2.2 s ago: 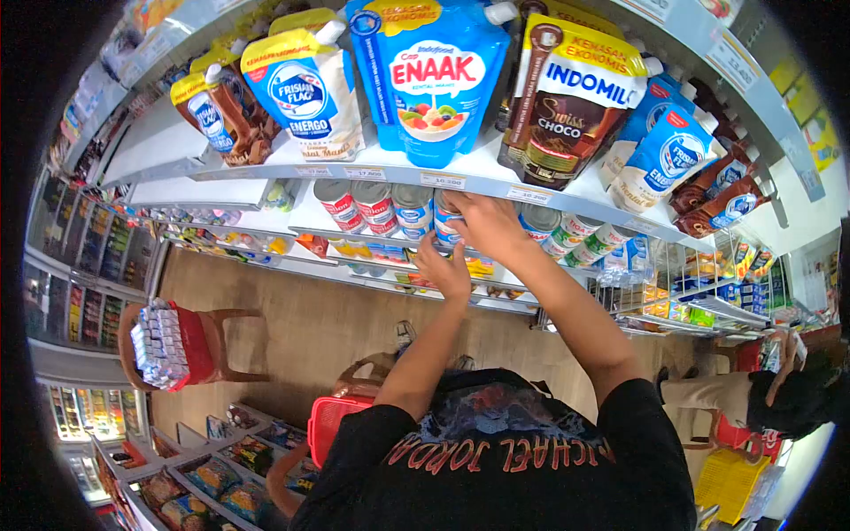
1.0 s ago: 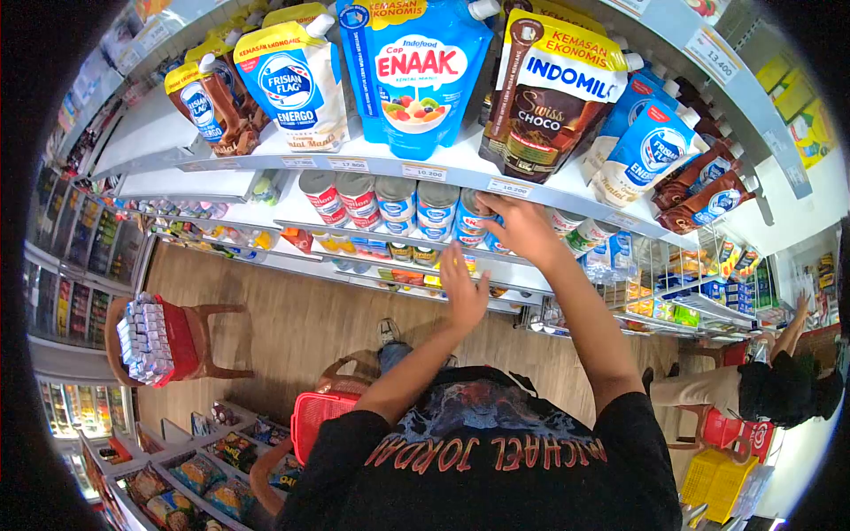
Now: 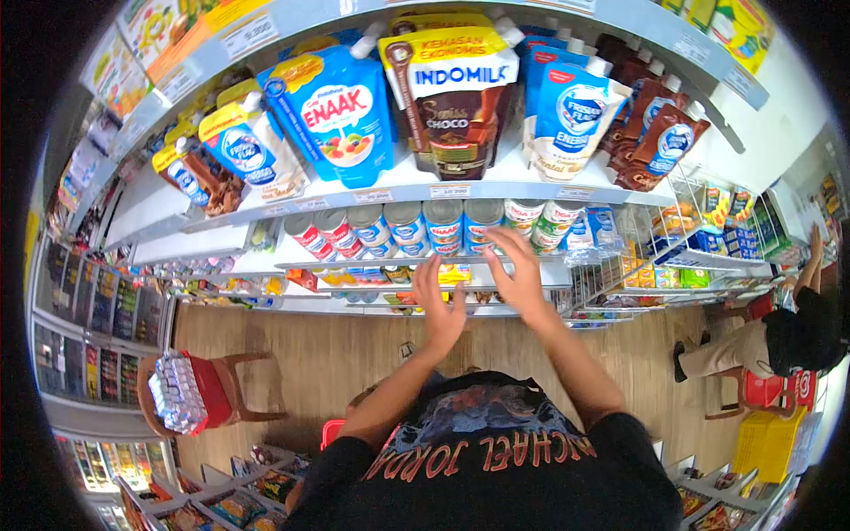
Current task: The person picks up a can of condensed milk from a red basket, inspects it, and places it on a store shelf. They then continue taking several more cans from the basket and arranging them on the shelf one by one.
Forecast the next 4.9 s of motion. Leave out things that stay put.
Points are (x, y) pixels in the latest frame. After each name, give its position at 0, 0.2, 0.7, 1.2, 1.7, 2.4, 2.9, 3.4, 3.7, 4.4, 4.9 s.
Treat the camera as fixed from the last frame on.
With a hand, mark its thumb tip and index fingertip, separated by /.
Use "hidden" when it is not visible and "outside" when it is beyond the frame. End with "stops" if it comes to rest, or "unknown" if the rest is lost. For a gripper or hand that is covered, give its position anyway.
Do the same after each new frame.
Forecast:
left hand: (461, 278)/(440, 252) (479, 250)/(482, 220) (480, 228)/(494, 210) (505, 223)/(502, 198) (526, 217)/(529, 191) (533, 219)/(533, 195) (534, 215)/(531, 196) (534, 215)/(530, 194) (532, 216)/(532, 192) (529, 218)/(527, 193) (413, 352)/(414, 344)
right hand: (481, 256)/(483, 228) (489, 274)/(503, 248) (470, 272)/(501, 242) (547, 262)/(583, 246) (552, 223)/(585, 203) (553, 225)/(586, 204) (502, 256)/(539, 239) (520, 259)/(557, 244) (554, 231)/(587, 208) (543, 232)/(575, 208) (545, 344)/(546, 336)

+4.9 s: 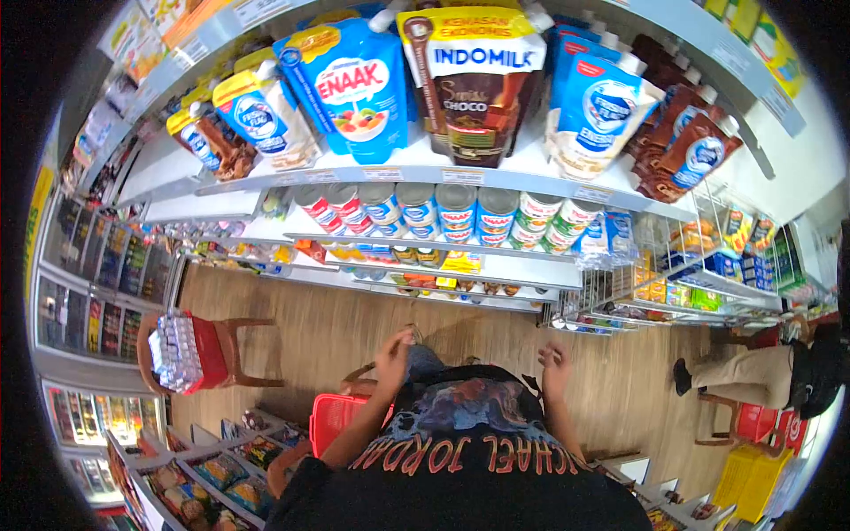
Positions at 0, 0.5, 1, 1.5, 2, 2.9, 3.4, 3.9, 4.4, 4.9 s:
left hand: (410, 337)/(413, 329) (381, 287)/(378, 280) (361, 263)/(348, 250) (440, 263)/(415, 234) (449, 210)/(455, 190) (456, 266)/(440, 244) (444, 256)/(408, 233) (431, 262)/(402, 237) (426, 265)/(402, 239) (413, 254)/(379, 230)
right hand: (545, 345)/(548, 337) (476, 269)/(476, 251) (476, 233)/(474, 201) (484, 234)/(483, 202) (500, 229)/(491, 204) (451, 224)/(451, 196) (424, 212)/(423, 185) (419, 208)/(425, 200) (414, 207)/(418, 194) (379, 204)/(383, 197)

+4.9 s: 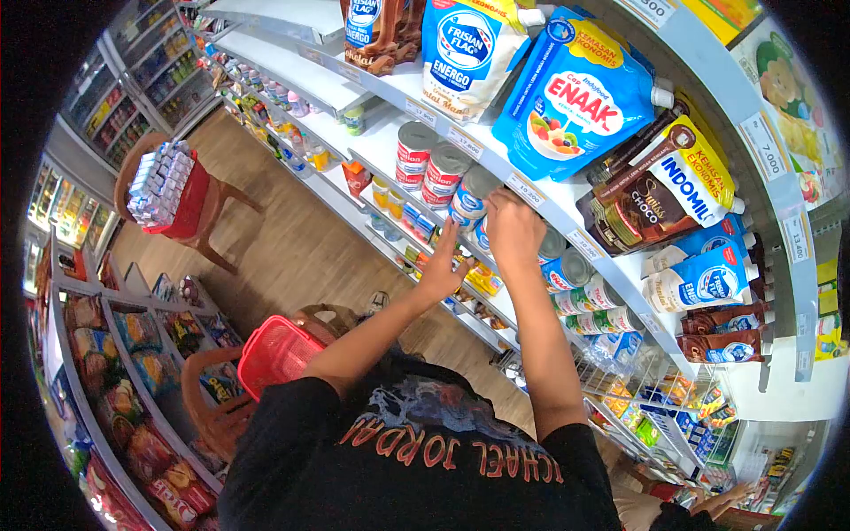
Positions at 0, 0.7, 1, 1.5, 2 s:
left hand: (472, 259)/(457, 217) (442, 250)/(432, 213) (457, 260)/(452, 221) (333, 308)/(337, 313) (328, 357)/(326, 360)
right hand: (487, 202)/(494, 200) (484, 201)/(494, 199) (483, 210)/(488, 200) (466, 352)/(466, 355) (383, 281)/(382, 284)

